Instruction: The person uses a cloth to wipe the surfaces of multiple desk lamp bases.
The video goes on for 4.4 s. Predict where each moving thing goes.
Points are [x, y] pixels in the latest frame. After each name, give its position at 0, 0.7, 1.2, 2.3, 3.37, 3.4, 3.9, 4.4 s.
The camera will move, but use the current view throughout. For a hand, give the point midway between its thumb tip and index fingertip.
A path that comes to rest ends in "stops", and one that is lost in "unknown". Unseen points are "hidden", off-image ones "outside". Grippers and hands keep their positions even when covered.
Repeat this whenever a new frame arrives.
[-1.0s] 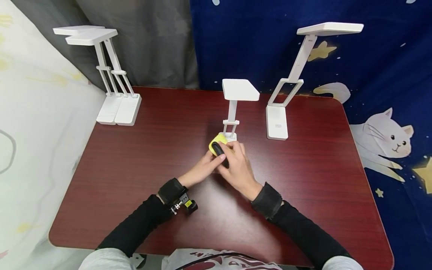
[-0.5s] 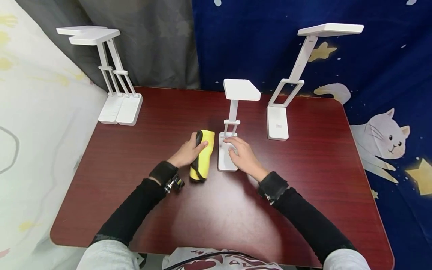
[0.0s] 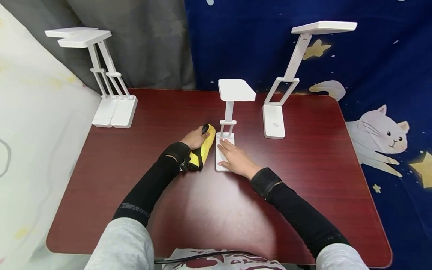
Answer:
yellow cloth with black trim: [203, 149] [203, 169] [205, 151] [196, 163] [202, 181] [202, 182] [210, 169] [232, 150]
left hand: [209, 129] [212, 149] [207, 133] [205, 144] [215, 161] [215, 163] [210, 154] [226, 153]
right hand: [222, 154] [222, 154] [222, 154] [222, 154] [223, 154] [223, 154] [226, 152] [235, 150]

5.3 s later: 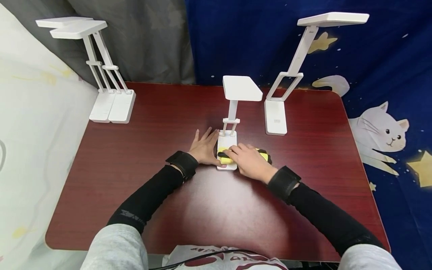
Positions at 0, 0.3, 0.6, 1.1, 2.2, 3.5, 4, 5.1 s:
yellow cloth with black trim: [244, 156] [249, 175] [251, 143] [253, 165] [258, 178] [265, 179] [260, 182] [257, 185]
white folding desk lamp: [231, 120] [231, 120] [231, 120] [231, 120] [243, 92] [247, 80] stops
white folding desk lamp: [111, 67] [111, 67] [111, 67] [111, 67] [111, 67] [111, 69] [112, 70] [161, 106]
right hand: [234, 156] [240, 168] [241, 143] [243, 164] [249, 177] [259, 177] [254, 180] [250, 185]

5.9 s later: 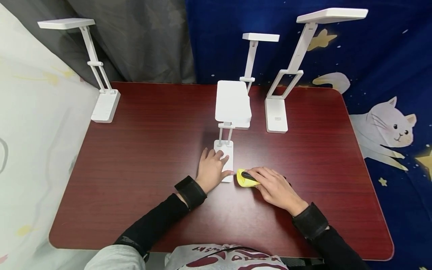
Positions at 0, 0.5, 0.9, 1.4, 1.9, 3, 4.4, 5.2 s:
yellow cloth with black trim: [261, 179] [243, 152] [244, 162] [240, 192] [234, 154] [243, 152] [245, 158] [257, 189]
left hand: [234, 164] [220, 159] [220, 159] [220, 160] [219, 161] [219, 161] [223, 161] [223, 159]
right hand: [254, 177] [234, 151] [233, 162] [235, 187] [224, 152] [234, 151] [244, 144] [249, 176]

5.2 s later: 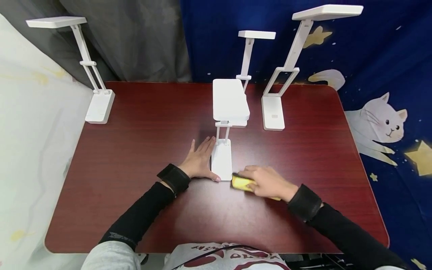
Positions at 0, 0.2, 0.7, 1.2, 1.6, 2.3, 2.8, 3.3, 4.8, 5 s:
yellow cloth with black trim: [255, 187] [257, 162] [245, 165] [253, 192] [223, 193] [259, 192] [223, 189] [255, 190] [195, 154] [202, 155]
right hand: [247, 174] [251, 151] [240, 155] [241, 190] [214, 195] [248, 191] [214, 191] [244, 188] [220, 161] [220, 162]

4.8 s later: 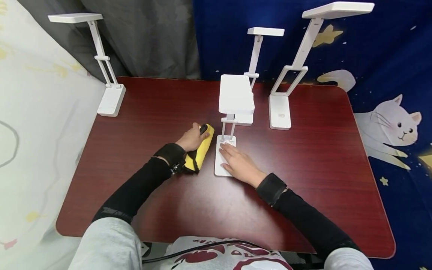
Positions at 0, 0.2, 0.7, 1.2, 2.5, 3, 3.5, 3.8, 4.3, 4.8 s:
yellow cloth with black trim: [200, 149] [207, 150] [207, 163] [203, 184] [202, 190] [203, 149] [206, 169] [204, 185] [213, 167] [223, 146]
left hand: [207, 131] [212, 132] [213, 144] [212, 160] [212, 170] [208, 129] [213, 150] [213, 165] unknown

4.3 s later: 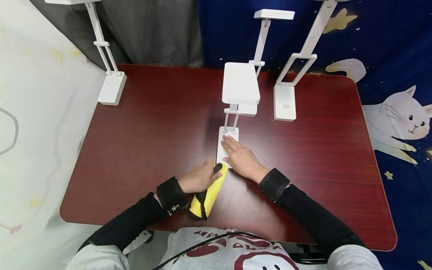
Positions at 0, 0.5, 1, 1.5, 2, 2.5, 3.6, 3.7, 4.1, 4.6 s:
yellow cloth with black trim: [215, 159] [226, 138] [240, 146] [241, 158] [244, 147] [244, 162] [262, 172] [264, 171] [264, 171] [272, 172]
white folding desk lamp: [232, 111] [232, 111] [232, 111] [232, 111] [232, 111] [232, 111] [219, 63] [220, 60] stops
right hand: [228, 149] [228, 147] [237, 140] [235, 158] [240, 146] [240, 161] [257, 164] [258, 165] [257, 163] [267, 163]

